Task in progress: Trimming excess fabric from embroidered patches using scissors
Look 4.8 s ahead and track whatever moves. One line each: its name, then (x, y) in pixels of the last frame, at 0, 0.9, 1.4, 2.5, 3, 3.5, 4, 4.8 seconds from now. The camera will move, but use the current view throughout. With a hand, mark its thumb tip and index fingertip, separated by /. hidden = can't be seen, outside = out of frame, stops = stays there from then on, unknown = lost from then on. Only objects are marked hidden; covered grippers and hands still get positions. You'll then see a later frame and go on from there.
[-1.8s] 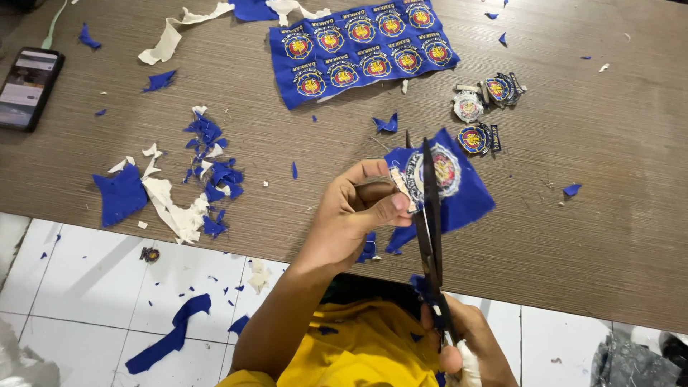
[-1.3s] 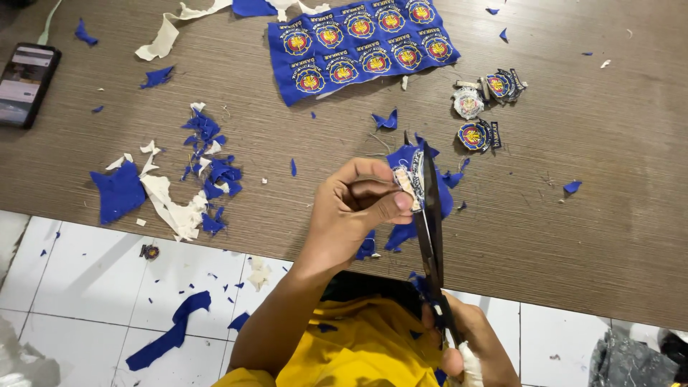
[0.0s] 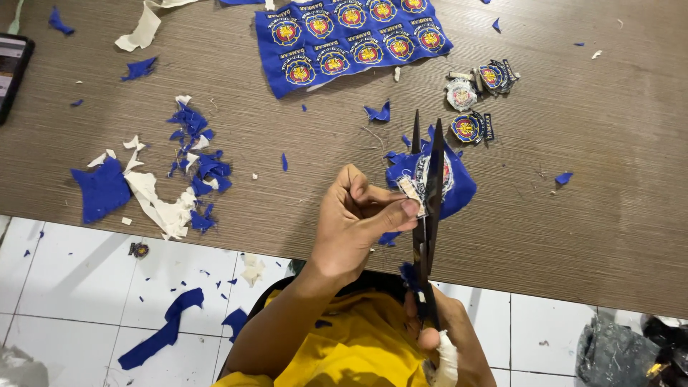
large black scissors: (424, 258) (428, 265) (434, 260) (442, 257) (446, 256) (445, 250) (435, 246) (438, 254)
single embroidered patch on blue fabric: (427, 181) (399, 161) (412, 163) (438, 171) (439, 169) (434, 158) (417, 153) (409, 181)
left hand: (411, 207)/(363, 198) (364, 173)/(367, 162) (392, 178)/(354, 190) (410, 189)/(399, 139) (420, 186)/(387, 132) (418, 181)/(377, 129) (418, 192)/(412, 175) (415, 199)/(407, 209)
right hand: (443, 337)/(409, 318) (456, 347)/(413, 310) (460, 349)/(429, 324) (470, 356)/(433, 323) (471, 351)/(451, 332) (471, 349)/(428, 311) (455, 349)/(419, 319) (452, 347)/(428, 278)

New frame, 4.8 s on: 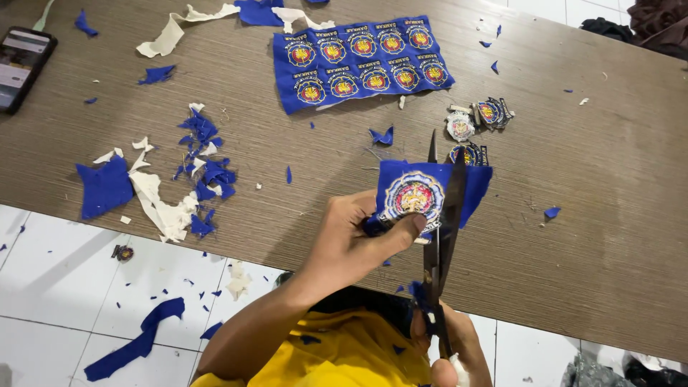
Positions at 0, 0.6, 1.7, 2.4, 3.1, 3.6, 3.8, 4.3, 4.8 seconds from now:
large black scissors: (435, 274) (435, 275) (435, 275) (435, 276) (436, 265) (440, 256) (435, 259) (423, 272) (425, 266)
single embroidered patch on blue fabric: (414, 201) (411, 204) (414, 221) (408, 212) (421, 228) (428, 218) (416, 201) (391, 185) (388, 192)
left hand: (419, 219)/(410, 228) (414, 221)/(414, 220) (426, 217)/(425, 213) (422, 211)/(418, 211) (430, 217)/(430, 219) (445, 229)/(438, 226) (432, 216)/(428, 217) (395, 204)/(394, 197) (403, 209)/(398, 201)
right hand: (446, 366)/(424, 297) (444, 369)/(413, 335) (443, 363)/(416, 339) (437, 363)/(422, 349) (443, 353)/(412, 321) (430, 327)/(416, 318) (430, 329)/(415, 322) (441, 342)/(400, 312) (439, 346)/(414, 332)

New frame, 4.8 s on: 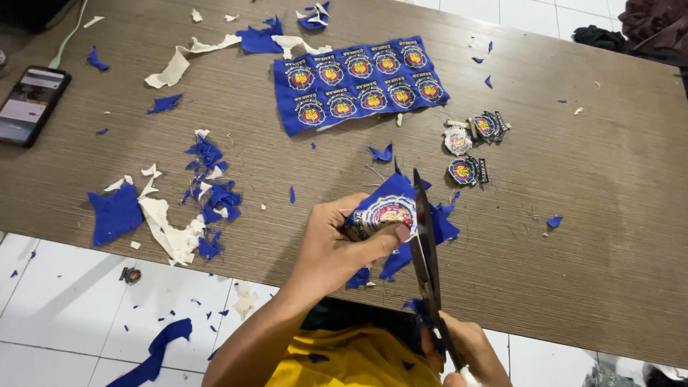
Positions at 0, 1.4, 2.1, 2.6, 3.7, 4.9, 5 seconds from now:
large black scissors: (429, 285) (437, 284) (433, 288) (439, 281) (442, 292) stops
single embroidered patch on blue fabric: (388, 215) (395, 223) (397, 226) (408, 228) (404, 229) (410, 236) (409, 238)
left hand: (403, 231)/(399, 223) (412, 233)/(410, 234) (415, 230)/(414, 235) (426, 230)/(426, 239) (421, 233)/(424, 236) (424, 239)/(409, 253) (423, 242)/(406, 258)
right hand: (446, 367)/(421, 351) (455, 376)/(409, 305) (452, 377)/(414, 309) (449, 379)/(405, 315) (468, 386)/(423, 349) (455, 376)/(413, 301) (456, 378)/(411, 310)

